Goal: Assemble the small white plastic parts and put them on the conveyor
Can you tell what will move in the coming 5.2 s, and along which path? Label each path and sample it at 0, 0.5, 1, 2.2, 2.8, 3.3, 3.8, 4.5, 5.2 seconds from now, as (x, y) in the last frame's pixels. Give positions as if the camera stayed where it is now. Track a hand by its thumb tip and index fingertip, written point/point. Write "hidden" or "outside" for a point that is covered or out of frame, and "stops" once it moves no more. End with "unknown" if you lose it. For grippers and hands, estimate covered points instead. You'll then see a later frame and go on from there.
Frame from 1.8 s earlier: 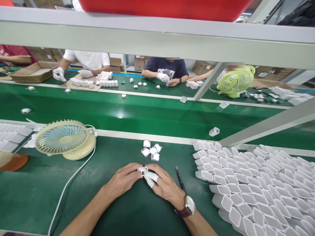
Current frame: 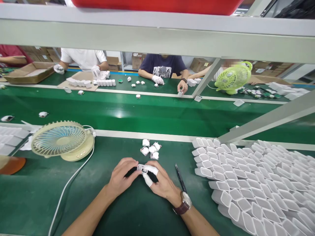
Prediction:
white plastic charger housing: (142, 169) (144, 169) (141, 174) (142, 167) (138, 165) (137, 163) (136, 162) (136, 163) (138, 165)
black tweezers: (180, 178) (180, 178) (180, 178) (180, 178) (177, 173) (175, 168) (157, 164) (150, 171) (168, 173)
left hand: (139, 169)/(139, 164) (140, 172)/(141, 165) (140, 177)/(142, 165) (142, 167)/(139, 158) (141, 166)/(140, 158) (140, 167)/(137, 155) (139, 164)/(135, 155) (141, 166)/(136, 157) (141, 168)/(139, 158)
right hand: (146, 174)/(142, 167) (147, 174)/(140, 168) (146, 174)/(144, 166) (146, 171)/(144, 161) (178, 178)/(173, 172) (171, 168)/(167, 158) (149, 162)/(144, 157) (147, 169)/(141, 160) (176, 173)/(162, 165)

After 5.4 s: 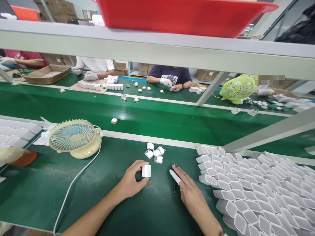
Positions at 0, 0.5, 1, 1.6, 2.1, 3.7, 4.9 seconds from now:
white plastic charger housing: (146, 171) (148, 176) (149, 174) (150, 173) (155, 139) (220, 139) (220, 139)
small circuit board with white pad: (53, 121) (53, 121) (53, 121) (53, 121) (53, 121) (160, 125) (153, 149)
left hand: (146, 176)/(149, 164) (142, 177)/(148, 174) (148, 177)/(146, 162) (147, 175)/(148, 169) (146, 137)/(145, 135) (159, 126)/(160, 122) (205, 184)/(204, 184)
right hand: (183, 182)/(169, 171) (151, 179)/(147, 169) (153, 169)/(146, 176) (152, 175)/(148, 169) (150, 187)/(143, 182) (143, 186)/(139, 181) (140, 198)/(144, 190)

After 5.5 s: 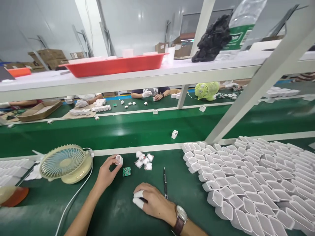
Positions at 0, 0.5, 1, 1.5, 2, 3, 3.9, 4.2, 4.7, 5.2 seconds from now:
small circuit board with white pad: (127, 172) (126, 171) (140, 182) (142, 185) (142, 185) (140, 180) (133, 174) (133, 173) (132, 174) (132, 178)
white plastic charger housing: (119, 160) (117, 166) (128, 175) (129, 176) (129, 177) (128, 178) (127, 174) (127, 174) (127, 175) (131, 177)
left hand: (120, 161)/(119, 162) (119, 168)/(118, 160) (130, 179)/(129, 166) (131, 180)/(130, 166) (132, 183)/(131, 165) (130, 184)/(130, 165) (128, 177)/(127, 162) (128, 177)/(128, 162) (129, 178)/(128, 162) (132, 184)/(132, 166)
right hand: (135, 198)/(134, 198) (130, 176)/(122, 168) (139, 187)/(137, 175) (154, 187)/(148, 174) (150, 172)/(147, 160) (145, 181)/(135, 174) (139, 179)/(134, 165) (139, 179)/(133, 165) (138, 180)/(131, 167) (137, 182)/(131, 170)

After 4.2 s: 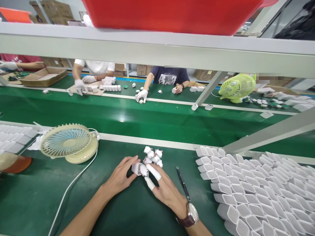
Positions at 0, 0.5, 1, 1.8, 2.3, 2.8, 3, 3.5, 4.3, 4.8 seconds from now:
white plastic charger housing: (136, 168) (137, 170) (141, 174) (143, 172) (149, 180) (146, 177) (144, 174) (144, 174) (143, 133) (171, 138)
left hand: (136, 171)/(138, 155) (136, 172)/(139, 156) (139, 179)/(142, 160) (140, 178)/(142, 178) (138, 174)/(137, 166) (142, 174)/(141, 165) (142, 172)/(142, 166) (140, 175)/(141, 162) (140, 131)/(138, 128) (203, 174)/(204, 172)
right hand: (150, 177)/(147, 163) (149, 178)/(145, 164) (147, 179)/(143, 167) (147, 180)/(142, 174) (142, 187)/(144, 166) (146, 179)/(142, 167) (145, 178)/(141, 169) (143, 180)/(144, 164) (140, 189)/(140, 183) (141, 189)/(142, 185)

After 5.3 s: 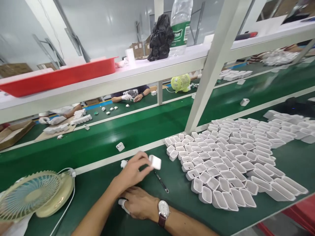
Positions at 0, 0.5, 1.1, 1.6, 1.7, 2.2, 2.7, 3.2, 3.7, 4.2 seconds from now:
white plastic charger housing: (155, 162) (110, 180) (115, 186) (118, 188) (119, 188) (119, 189) (115, 186) (113, 184) stops
small circuit board with white pad: hidden hidden hidden (133, 172) (135, 179) (143, 197) (126, 178) (121, 183) stops
left hand: (151, 167)/(151, 167) (111, 180)/(111, 174) (117, 190)/(116, 175) (119, 192)/(120, 178) (120, 192)/(120, 177) (122, 195)/(120, 177) (117, 190)/(116, 177) (114, 188)/(111, 174) stops
right hand: (124, 205)/(121, 203) (132, 175)/(125, 165) (130, 170)/(122, 164) (130, 174)/(123, 168) (135, 182)/(129, 176) (147, 201)/(136, 187) (127, 181)/(118, 172) (125, 186)/(116, 174) stops

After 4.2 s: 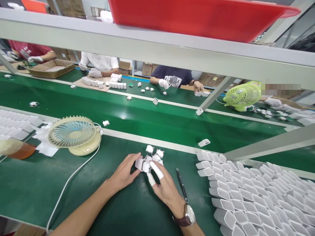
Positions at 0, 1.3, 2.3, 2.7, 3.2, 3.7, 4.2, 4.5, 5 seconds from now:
white plastic charger housing: (139, 163) (147, 174) (151, 174) (152, 177) (149, 174) (150, 173) (150, 154) (144, 130) (160, 133)
small circuit board with white pad: (146, 167) (146, 174) (147, 172) hidden hidden hidden hidden hidden hidden
left hand: (138, 167)/(141, 153) (143, 178)/(146, 172) (143, 176)/(147, 174) (147, 179)/(147, 164) (146, 171)/(145, 162) (146, 172)/(145, 159) (141, 150)/(139, 146) (141, 127)/(138, 126) (205, 180)/(213, 177)
right hand: (152, 174)/(151, 161) (151, 179)/(147, 169) (150, 178)/(146, 172) (152, 178)/(149, 167) (149, 177)/(145, 168) (146, 178)/(147, 167) (150, 181)/(148, 169) (146, 184)/(145, 175) (146, 185)/(145, 176)

